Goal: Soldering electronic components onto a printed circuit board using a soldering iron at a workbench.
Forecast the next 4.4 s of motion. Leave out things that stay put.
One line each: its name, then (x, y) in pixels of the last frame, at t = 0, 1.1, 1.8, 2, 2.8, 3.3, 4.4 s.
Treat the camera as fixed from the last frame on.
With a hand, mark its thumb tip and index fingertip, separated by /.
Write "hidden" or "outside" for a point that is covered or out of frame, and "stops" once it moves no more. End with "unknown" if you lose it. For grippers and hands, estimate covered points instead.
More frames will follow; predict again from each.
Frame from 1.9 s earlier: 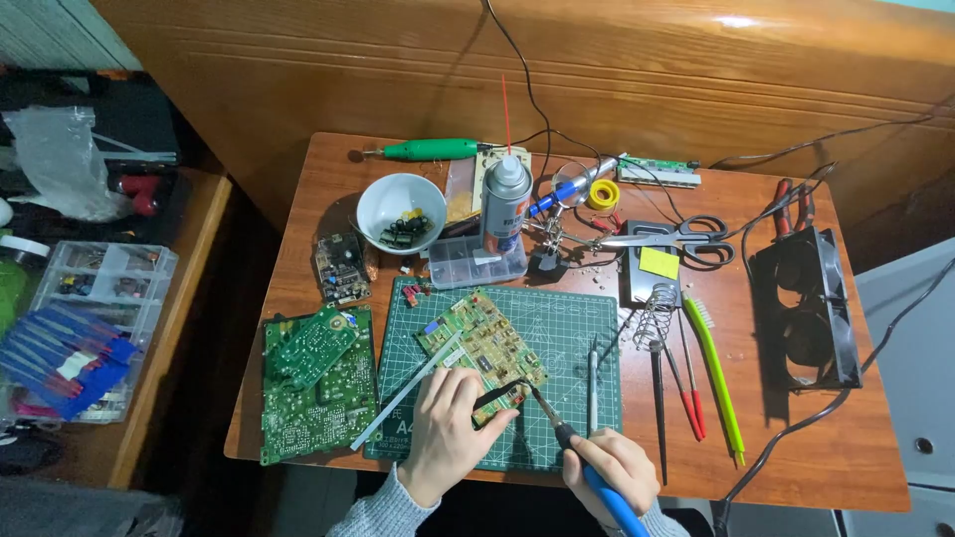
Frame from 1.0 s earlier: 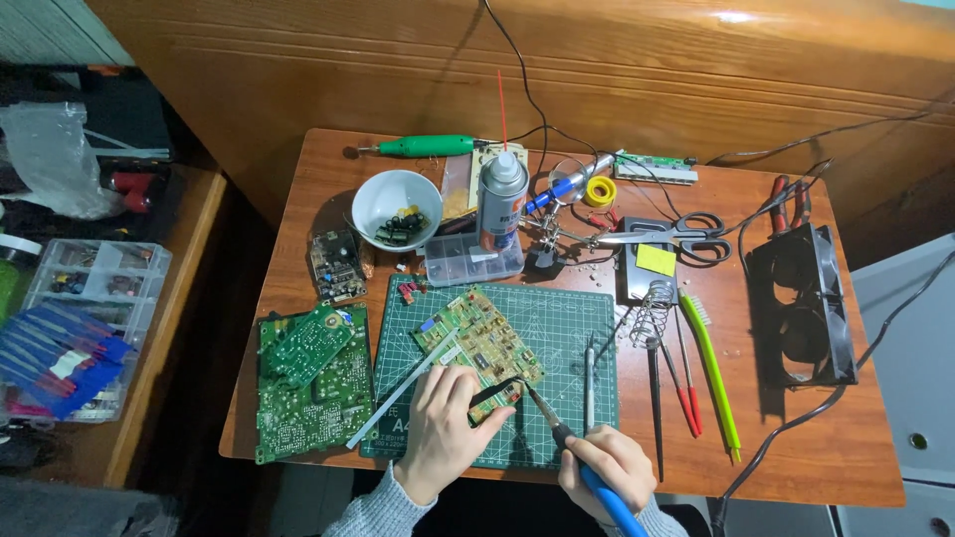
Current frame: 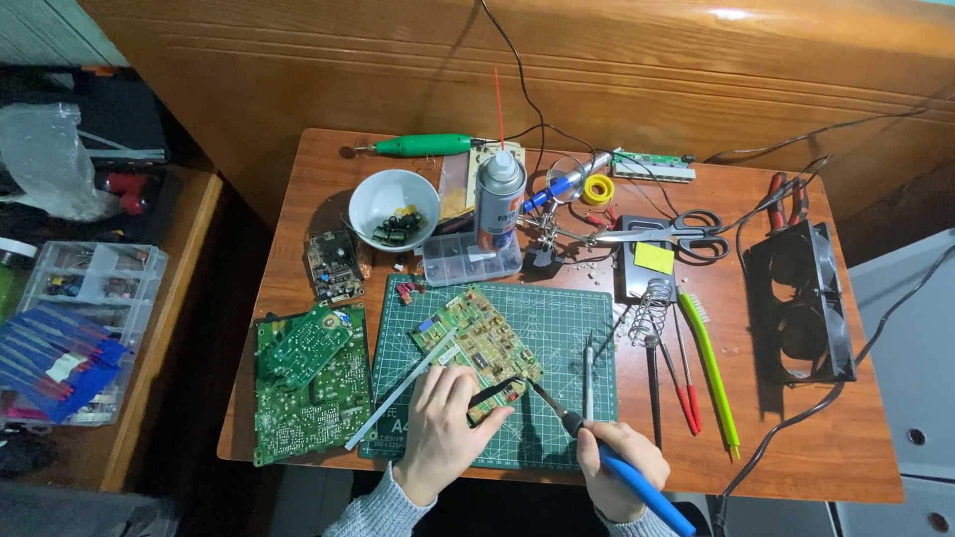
blue-handled soldering iron: (606, 453) (606, 452) (608, 453) (613, 456) (626, 463) stops
left hand: (512, 408)/(474, 401) (512, 408)/(474, 402) (511, 408)/(474, 403) (511, 408)/(473, 402) (511, 410)/(482, 402) (508, 411)/(486, 382) (502, 403)/(489, 377)
right hand: (583, 429)/(587, 425) (580, 428)/(586, 422) (584, 429)/(589, 423) (592, 432)/(594, 424) (609, 438)/(608, 428) stops

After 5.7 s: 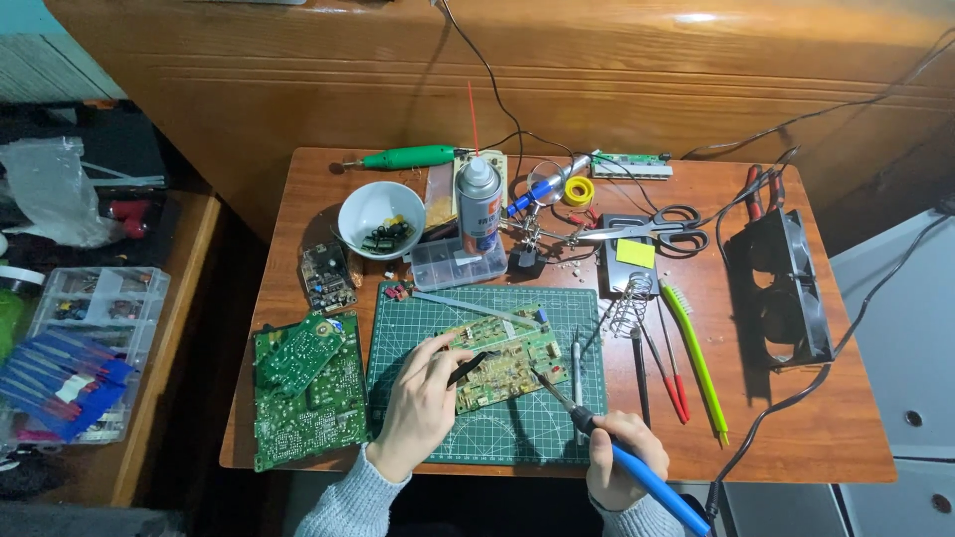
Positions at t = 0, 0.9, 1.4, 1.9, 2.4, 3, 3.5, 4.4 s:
blue-handled soldering iron: (618, 452) (629, 448) (626, 448) (624, 448) (624, 447) (619, 443) (635, 440) (651, 439)
black curved tweezers: (466, 368) (524, 411) (526, 412) (520, 416) (498, 425) (449, 423) (473, 409) (550, 410)
left hand: (447, 381)/(465, 354) (525, 422)/(518, 424) (528, 424)/(519, 431) (523, 422)/(517, 420) (507, 430)/(503, 426) (453, 429)/(448, 424) (479, 425)/(460, 419) (505, 413)/(528, 405)
right hand: (598, 428)/(598, 419) (620, 432)/(617, 416) (614, 430)/(611, 417) (612, 430)/(610, 417) (610, 429)/(609, 417) (605, 426)/(605, 416) (631, 432)/(628, 417) (649, 436)/(646, 417)

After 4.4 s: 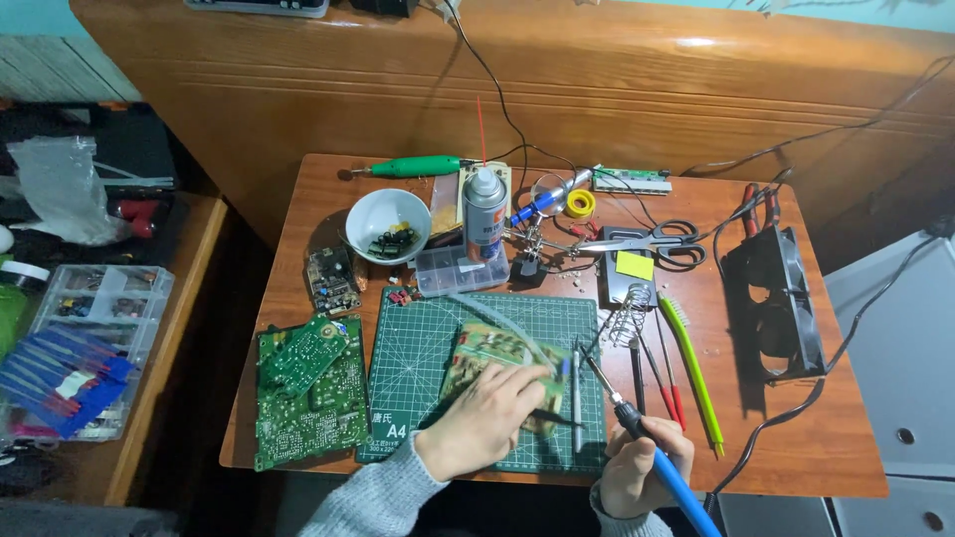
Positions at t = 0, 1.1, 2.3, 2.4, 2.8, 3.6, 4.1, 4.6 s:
blue-handled soldering iron: (649, 446) (644, 447) (587, 389) (587, 389) (589, 387) (586, 389) (572, 391) (565, 393)
black curved tweezers: (549, 416) (556, 457) (455, 367) (454, 365) (461, 368) (462, 367) (467, 360) (468, 361)
yellow-green circuit board with ribbon cable: (504, 376) (516, 383) (516, 394) stops
left hand: (505, 419)/(528, 411) (505, 457)/(528, 446) (450, 375)/(451, 365) (447, 374)/(447, 359) (452, 377)/(456, 366) (452, 374)/(455, 369) (444, 369)/(457, 361) (444, 371)/(460, 362)
right hand: (648, 443)/(644, 425) (640, 440)/(636, 421) (559, 365)/(558, 364) (560, 368)/(560, 366) (562, 367)/(561, 368) (560, 369)/(558, 370) (545, 370)/(543, 375) (535, 370)/(535, 377)

